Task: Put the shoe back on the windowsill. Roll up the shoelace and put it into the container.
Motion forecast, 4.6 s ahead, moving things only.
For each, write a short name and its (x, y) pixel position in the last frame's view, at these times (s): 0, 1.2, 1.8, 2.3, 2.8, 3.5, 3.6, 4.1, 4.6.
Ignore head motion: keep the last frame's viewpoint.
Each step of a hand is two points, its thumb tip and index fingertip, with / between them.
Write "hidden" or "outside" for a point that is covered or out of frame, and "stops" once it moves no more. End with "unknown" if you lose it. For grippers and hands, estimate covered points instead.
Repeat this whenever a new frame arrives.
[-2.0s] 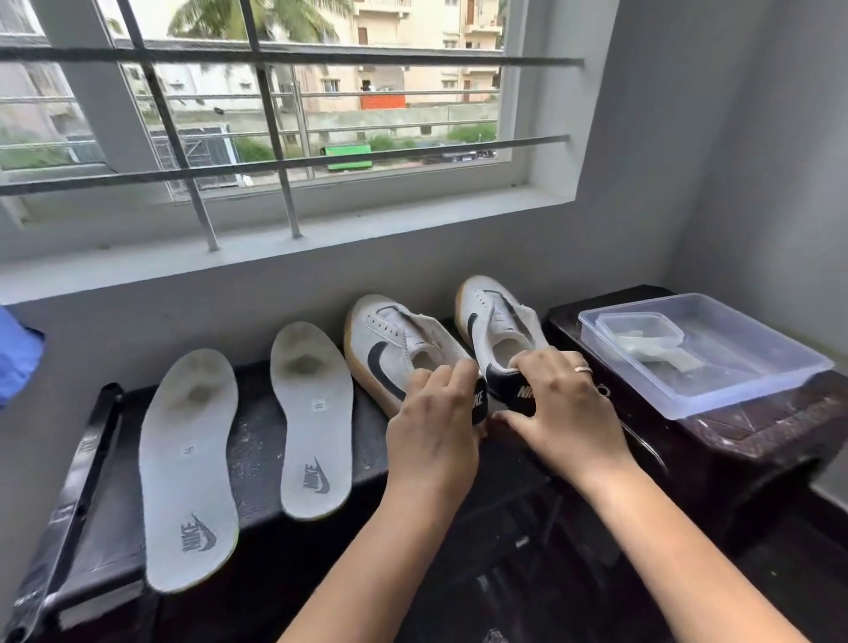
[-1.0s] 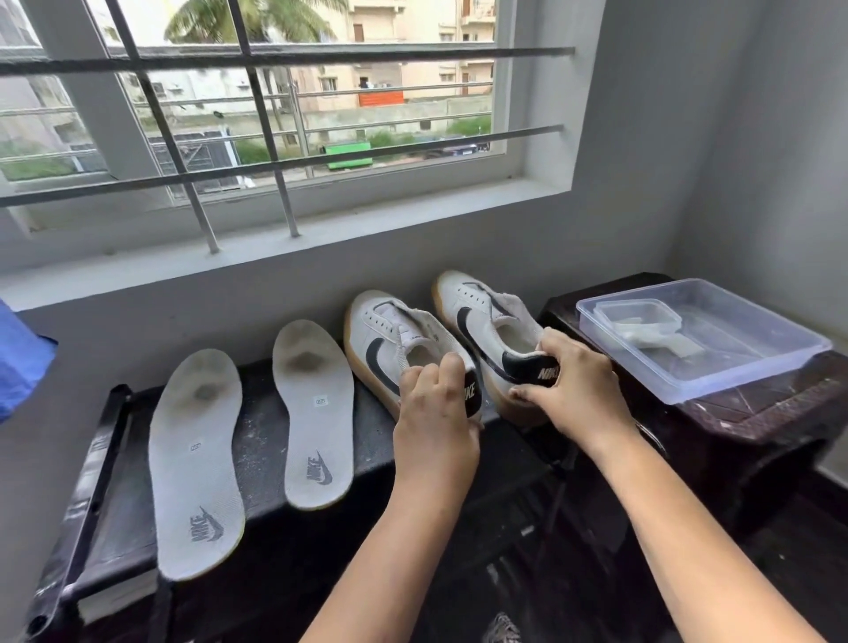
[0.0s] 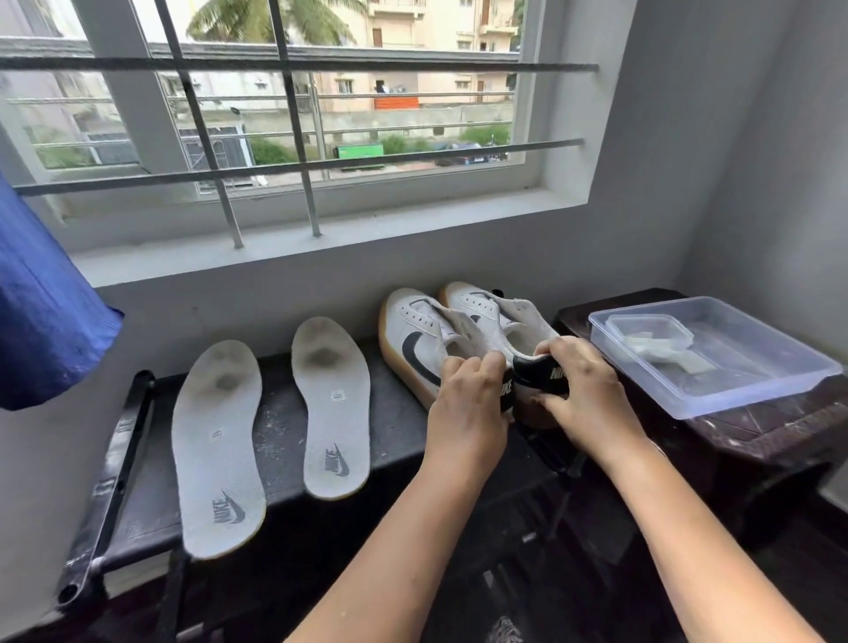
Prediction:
white Nike sneaker (right shoe): (506, 338) (500, 319) stops
left hand: (508, 401)/(500, 378) (432, 631)/(440, 596) outside outside outside outside outside outside outside
right hand: (535, 397)/(532, 354) (480, 608)/(472, 564) outside outside outside outside outside outside outside

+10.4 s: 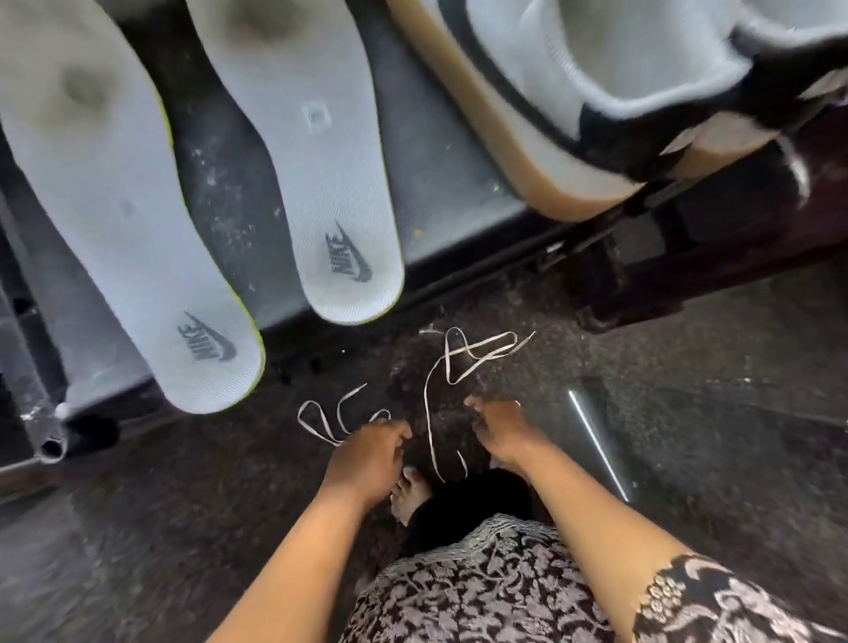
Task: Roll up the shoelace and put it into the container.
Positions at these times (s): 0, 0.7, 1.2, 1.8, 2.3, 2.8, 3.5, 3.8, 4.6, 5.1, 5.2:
white shoelace: (466, 358) (466, 358) (466, 358) (468, 349) (467, 348) (466, 382) (495, 487) (463, 467) (525, 472) (525, 481) (534, 480)
left hand: (396, 446)/(413, 431) (438, 404)/(433, 394) (449, 401)/(444, 384) (449, 377)/(446, 358) (451, 375)/(448, 355) (456, 365)/(455, 332) (492, 536)/(525, 483) (452, 455)/(473, 394) (414, 463)/(464, 439) (374, 413)/(363, 347) (451, 440)/(479, 409)
right hand: (478, 422)/(463, 402) (476, 394)/(471, 374) (484, 400)/(471, 373) (471, 383)/(473, 364) (470, 379)/(473, 360) (471, 370)/(462, 365) (543, 474)/(491, 502) (474, 470)/(442, 522) (473, 442)/(452, 447) (442, 498)/(447, 532) (466, 476)/(473, 520)

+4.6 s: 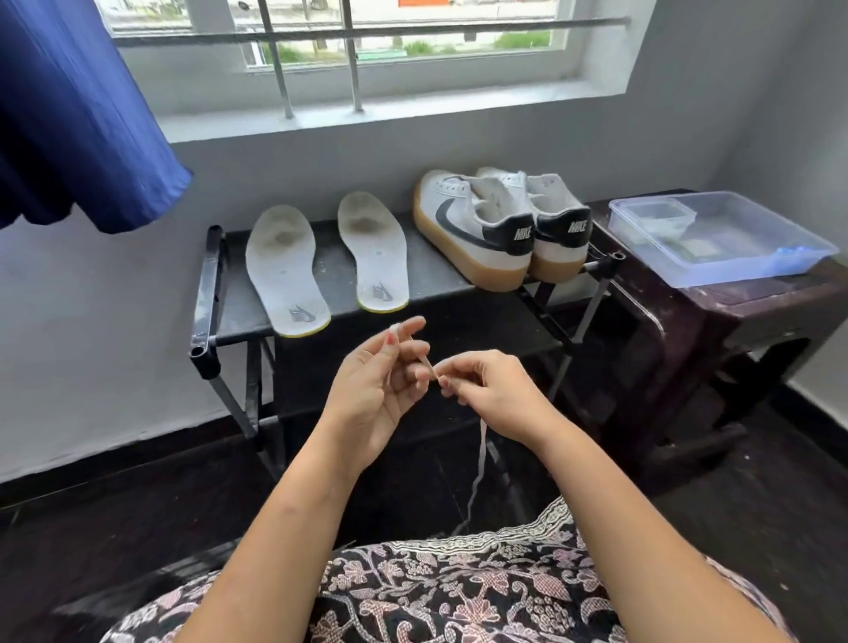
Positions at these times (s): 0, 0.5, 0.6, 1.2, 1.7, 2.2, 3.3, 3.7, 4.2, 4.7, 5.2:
white shoelace: (477, 431) (480, 454) (485, 445) (494, 433) (398, 375) (433, 398) (424, 411) (427, 383) (407, 383) (430, 399) (416, 359)
left hand: (401, 330)/(427, 322) (381, 355)/(382, 325) (425, 384)/(443, 370) (445, 361)/(471, 390) (377, 323)/(395, 311) (446, 360)/(469, 393) (440, 369)/(461, 410) (426, 339)/(462, 360) (401, 331)/(414, 324) (447, 355)/(458, 404) (397, 325)/(427, 318)
right hand: (438, 377)/(424, 377) (414, 391)/(415, 418) (429, 367)/(431, 392) (442, 347)/(444, 372) (406, 383)/(410, 414) (439, 350)/(441, 377) (432, 363)/(430, 388) (438, 352)/(428, 374) (415, 386)/(421, 418) (442, 348)/(441, 375) (434, 369)/(430, 397)

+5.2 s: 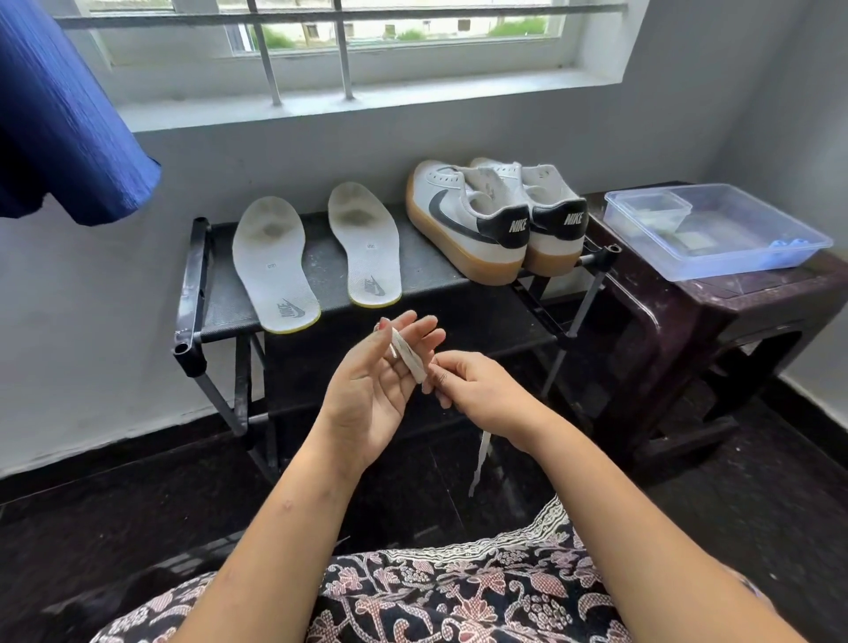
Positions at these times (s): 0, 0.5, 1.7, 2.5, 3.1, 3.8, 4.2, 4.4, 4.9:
white shoelace: (408, 355) (419, 368) (400, 355) (387, 350) (421, 391) (435, 395) (416, 394) (414, 399) (420, 410)
left hand: (388, 321)/(420, 313) (428, 333)/(444, 378) (414, 332)/(433, 365) (363, 310)/(407, 312) (419, 337)/(450, 418) (446, 353)/(459, 400) (404, 333)/(420, 386) (396, 332)/(430, 396) (421, 354)/(429, 400)
right hand: (427, 365)/(422, 395) (421, 359)/(426, 395) (417, 365)/(423, 398) (412, 377)/(418, 409) (421, 362)/(424, 390) (424, 360)/(420, 377) (418, 359)/(406, 307) (414, 371)/(389, 331) (425, 380)/(399, 383)

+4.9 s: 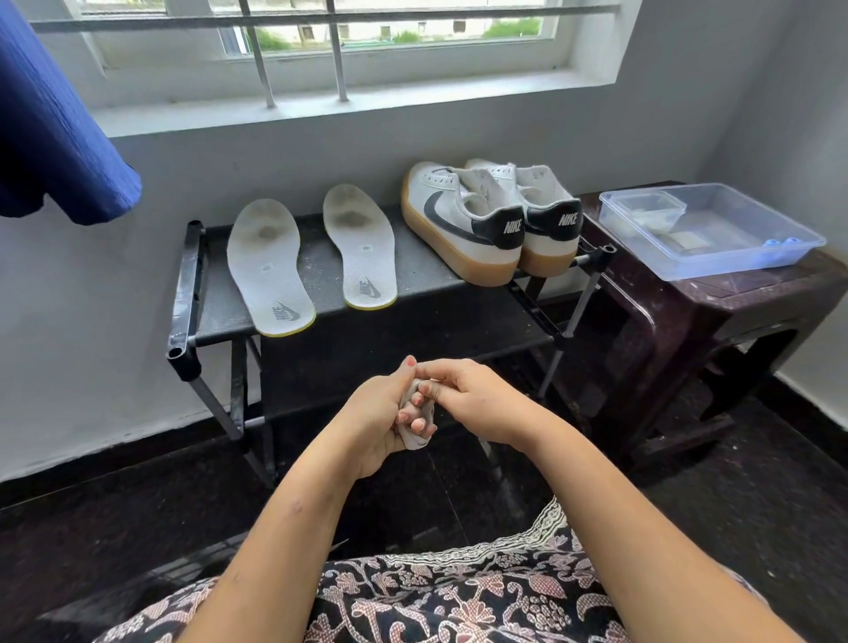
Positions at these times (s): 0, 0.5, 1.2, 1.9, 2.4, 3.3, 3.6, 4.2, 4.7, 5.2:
white shoelace: (416, 412) (416, 410) (425, 389) (429, 392) (429, 393) (424, 389) (424, 389) (427, 382) (520, 318) (699, 233)
left hand: (416, 356)/(424, 402) (430, 357)/(442, 395) (421, 347)/(420, 391) (416, 342)/(448, 369) (416, 345)/(444, 381) (408, 343)/(442, 366) (409, 342)/(429, 383) (413, 339)/(426, 380) (440, 323)/(456, 331) (483, 320)/(492, 325)
right hand: (420, 382)/(395, 385) (435, 372)/(421, 386) (428, 369)/(418, 380) (410, 377)/(408, 361) (411, 378)/(418, 372) (415, 384)/(416, 362) (419, 357)/(416, 366) (442, 336)/(438, 352) (549, 285)/(541, 298) (737, 208)/(731, 220)

